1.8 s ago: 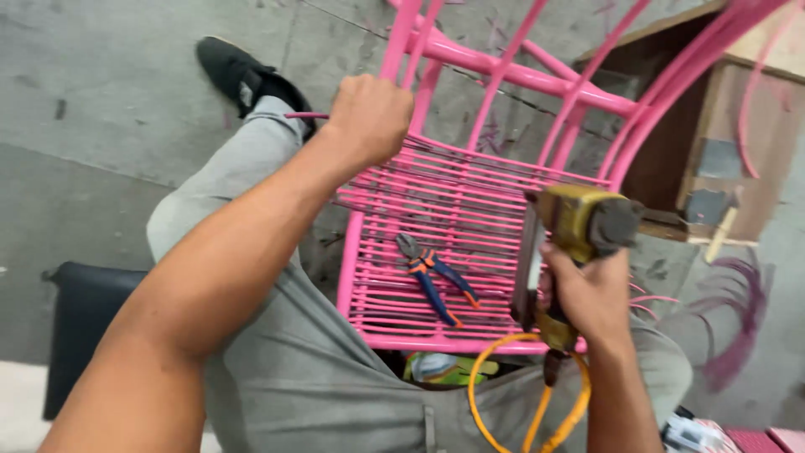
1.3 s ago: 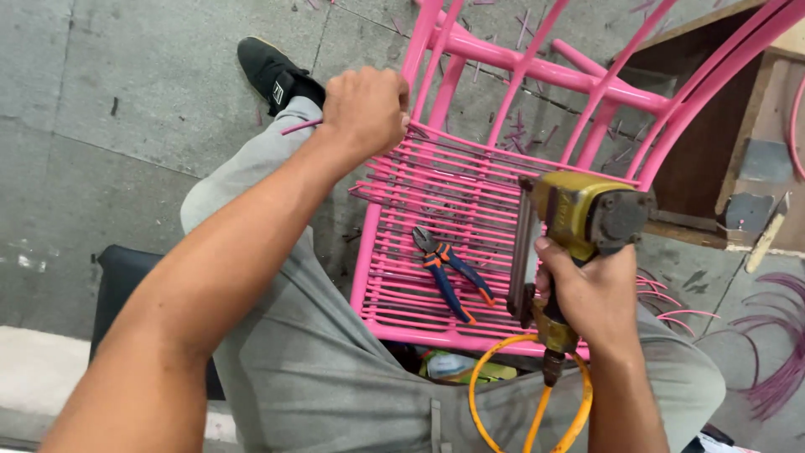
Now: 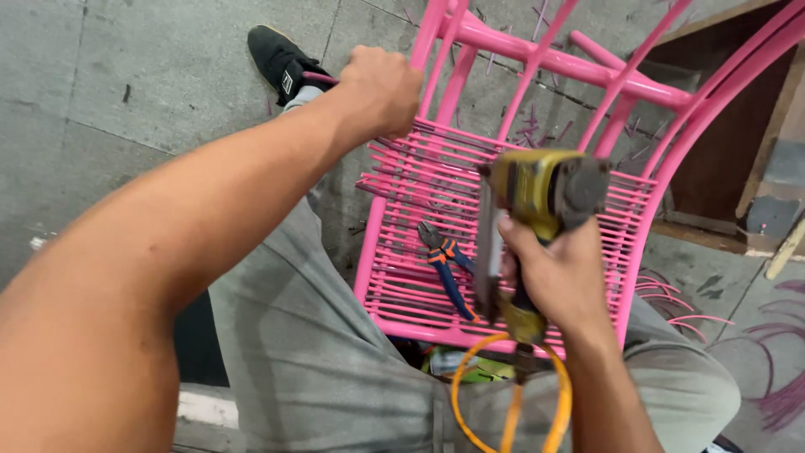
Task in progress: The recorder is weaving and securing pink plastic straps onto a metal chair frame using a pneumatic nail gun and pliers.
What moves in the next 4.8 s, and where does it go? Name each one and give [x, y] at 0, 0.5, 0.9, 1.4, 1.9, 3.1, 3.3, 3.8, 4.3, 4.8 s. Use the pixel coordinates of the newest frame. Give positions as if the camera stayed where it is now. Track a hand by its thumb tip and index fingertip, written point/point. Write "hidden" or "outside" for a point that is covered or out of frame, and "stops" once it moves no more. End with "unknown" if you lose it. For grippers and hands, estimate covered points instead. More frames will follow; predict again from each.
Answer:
yellow pneumatic nail gun: [533, 216] [452, 156] [449, 155] [448, 152] [449, 149] [563, 282] [568, 281] [559, 284] [529, 215] [449, 157]
pink metal chair frame: [501, 145] [514, 160] [525, 158] [528, 158] [528, 156] [549, 167] [548, 164] [531, 161] [505, 128] [526, 147]
short purple plastic strap: [324, 78] [341, 68] [347, 66] [351, 63] [357, 60] [377, 78] [382, 82] [379, 84] [378, 70] [389, 75]
left hand: [395, 115]/[395, 95] [397, 127]/[403, 93] [398, 125]/[406, 89] [403, 125]/[409, 87] [409, 121]/[415, 87] [389, 91]/[362, 93] [400, 104]/[368, 112] [393, 112]/[384, 113] [399, 100]/[381, 110] [396, 103]/[376, 109]
right hand: [503, 222]/[509, 205] [433, 160]/[440, 138] [428, 162]/[433, 137] [429, 162]/[431, 136] [427, 157]/[433, 141] [539, 321]/[538, 259] [533, 325]/[545, 259] [525, 316]/[577, 243] [494, 245]/[505, 249] [423, 179]/[425, 160]

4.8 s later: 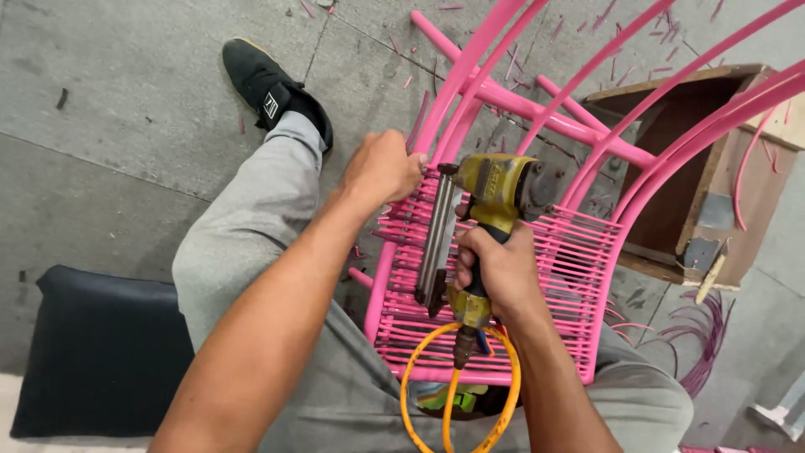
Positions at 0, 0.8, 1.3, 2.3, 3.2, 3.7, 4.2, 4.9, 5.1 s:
yellow pneumatic nail gun: [485, 216] [482, 213] [477, 210] [555, 277] [534, 305] [536, 305] [542, 306] [576, 310] [585, 323]
pink metal chair frame: [547, 208] [547, 210] [535, 205] [517, 196] [545, 217] stops
short purple plastic strap: [416, 128] [422, 121] [424, 123] [416, 117] [417, 126] [470, 170] [469, 150] [374, 125] [364, 131]
left hand: [424, 156]/[399, 157] [426, 156]/[401, 158] [430, 153]/[405, 155] [427, 155]/[410, 154] [437, 160]/[413, 143] [457, 186]/[457, 177] [468, 156]/[467, 151] [387, 139]/[362, 127] [387, 136]/[365, 137]
right hand: [462, 235]/[460, 216] [456, 234]/[453, 213] [452, 227]/[451, 211] [543, 300]/[544, 290] [525, 353]/[553, 288] [557, 342]/[546, 290] [545, 347]/[550, 288] [562, 329]/[572, 285] [642, 360]/[663, 322]

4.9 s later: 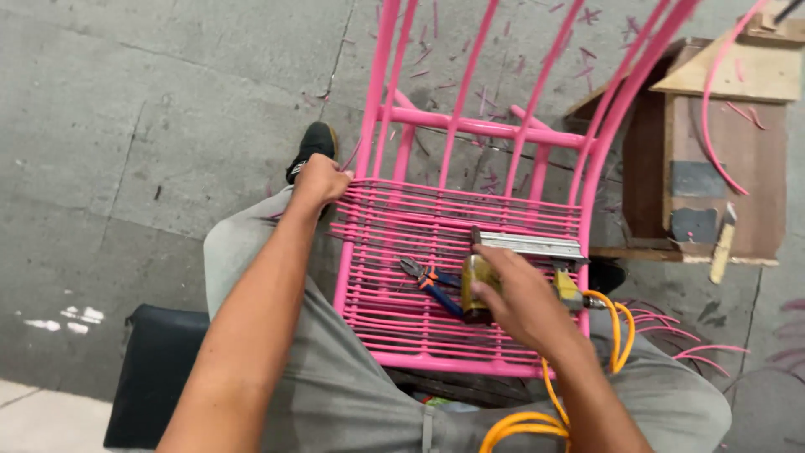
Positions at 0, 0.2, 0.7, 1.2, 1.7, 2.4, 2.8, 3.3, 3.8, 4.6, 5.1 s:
short purple plastic strap: [342, 166] [332, 171] [342, 160] [270, 224] [292, 212] [300, 210] [249, 216] [515, 328] [525, 231] [637, 184] [614, 179]
long pink plastic strap: [707, 94] [707, 94] [707, 94] [707, 94] [704, 109] [747, 170] [760, 207] [434, 219] [403, 175] [556, 201] [475, 215]
knife with yellowish handle: [723, 247] [723, 247] [723, 247] [723, 247] [723, 247] [723, 247] [723, 247] [723, 247] [723, 247] [705, 239] [717, 234]
left hand: [352, 174]/[336, 170] [348, 170]/[338, 176] [350, 166]/[336, 166] [283, 218]/[272, 216] [302, 211]/[292, 205] [308, 213]/[294, 216] [263, 211]/[248, 217] [484, 308]/[512, 280] [538, 238]/[538, 232] [653, 213]/[654, 210] [620, 198]/[617, 192]
right hand: [476, 287]/[480, 248] [559, 307]/[574, 267] [636, 393]/[646, 379] [729, 220]/[732, 205] [721, 212]/[723, 210] [619, 268]/[623, 265] [634, 275]/[640, 274] [539, 309]/[540, 298] [661, 272]/[664, 260] [686, 256]/[704, 250] [706, 246]/[726, 239]

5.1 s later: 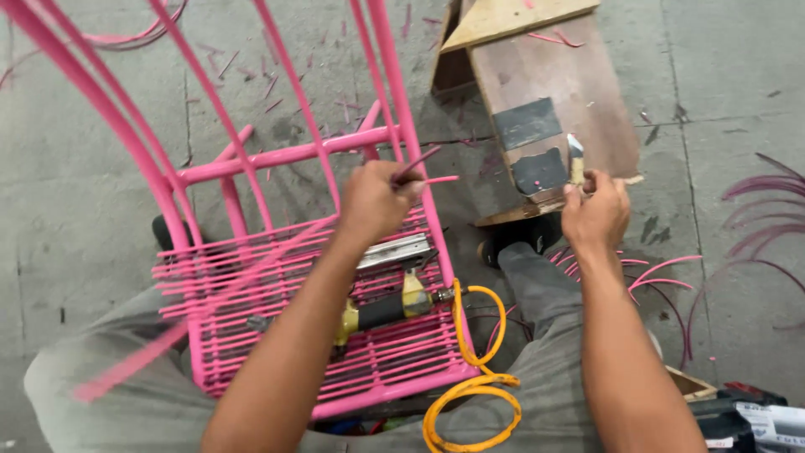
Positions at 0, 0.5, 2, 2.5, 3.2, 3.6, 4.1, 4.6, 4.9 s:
short purple plastic strap: [410, 167] [367, 307] [318, 352] [350, 306] hidden hidden hidden hidden hidden
long pink plastic strap: [258, 271] [159, 321] outside outside [184, 387] [242, 304] [217, 236] [235, 217] [248, 207]
knife with yellowish handle: [576, 170] [572, 189] stops
left hand: [422, 186]/[423, 179] [351, 330]/[358, 324] [308, 359]/[302, 345] [339, 310]/[343, 303] [384, 254]/[386, 253] [385, 203]/[381, 198] [382, 204]/[380, 199] [386, 204]/[379, 198] [377, 206]/[377, 203]
right hand: [570, 187]/[586, 172] [366, 324]/[367, 301] [339, 336]/[342, 317] [364, 295]/[363, 280] [400, 241]/[400, 237] [431, 204]/[430, 195] [434, 205]/[433, 198] [404, 195]/[412, 198] [396, 259]/[400, 255]

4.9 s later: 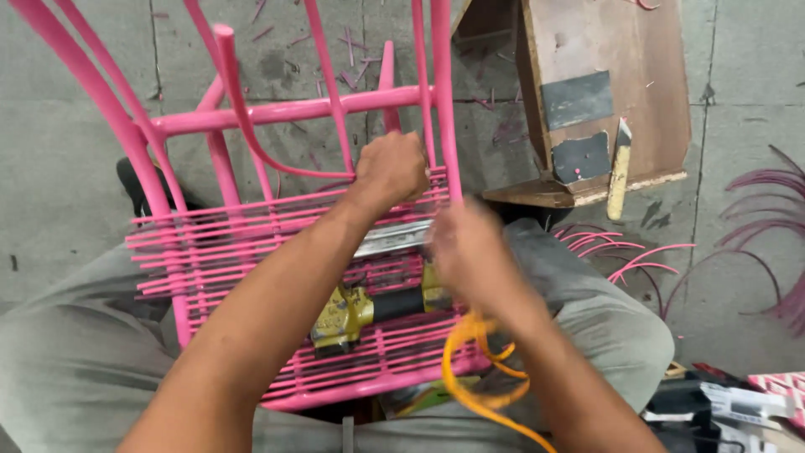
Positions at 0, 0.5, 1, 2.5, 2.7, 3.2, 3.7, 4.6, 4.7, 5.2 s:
yellow pneumatic nail gun: [375, 296] [429, 306] [485, 196] [471, 197] [472, 196] [502, 237] [495, 247] [426, 305] stops
short purple plastic strap: hidden hidden hidden hidden hidden hidden hidden [453, 230] [478, 250] [523, 263]
long pink plastic strap: [267, 160] [282, 135] [308, 140] [310, 141] [307, 140] [305, 133] [290, 128] [228, 223] [282, 229] [319, 234]
left hand: [415, 170]/[413, 166] [418, 169]/[416, 158] [420, 173]/[420, 160] [422, 168]/[422, 158] [427, 164]/[424, 153] [424, 172]/[423, 161] [416, 180]/[418, 165] [447, 228]/[442, 245] [467, 248]/[460, 259] [521, 240]/[523, 248]
right hand: [435, 234]/[438, 229] [462, 332]/[431, 275] [461, 230]/[458, 214] [448, 230]/[448, 219] [451, 229]/[453, 236] [473, 264]/[484, 267] [466, 274]/[473, 266] [469, 287]/[460, 286] [498, 255]/[495, 237] [567, 256]/[555, 250]

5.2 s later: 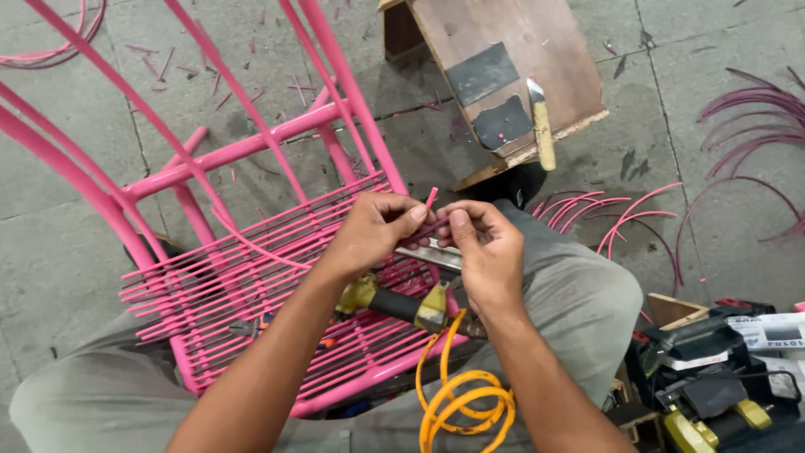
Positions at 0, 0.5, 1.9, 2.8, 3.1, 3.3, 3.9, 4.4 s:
short purple plastic strap: [428, 229] [453, 226] outside [352, 364] [351, 361] [353, 352] hidden hidden
long pink plastic strap: [252, 244] [267, 229] outside outside outside outside [233, 350] [344, 183]
knife with yellowish handle: [542, 127] [542, 127] [542, 127] [542, 127] [542, 127] [542, 127] [542, 127] [525, 117]
left hand: [423, 212]/[431, 218] [446, 211]/[443, 221] outside [320, 388]/[327, 379] [331, 382]/[335, 370] [337, 373]/[340, 365] [399, 263]/[404, 259] [484, 167]/[476, 167]
right hand: [455, 212]/[448, 211] [477, 204]/[470, 206] [301, 388]/[297, 371] [391, 322]/[384, 308] [386, 324]/[382, 302] [379, 319]/[373, 301] [424, 241]/[418, 234] [521, 135]/[537, 118]

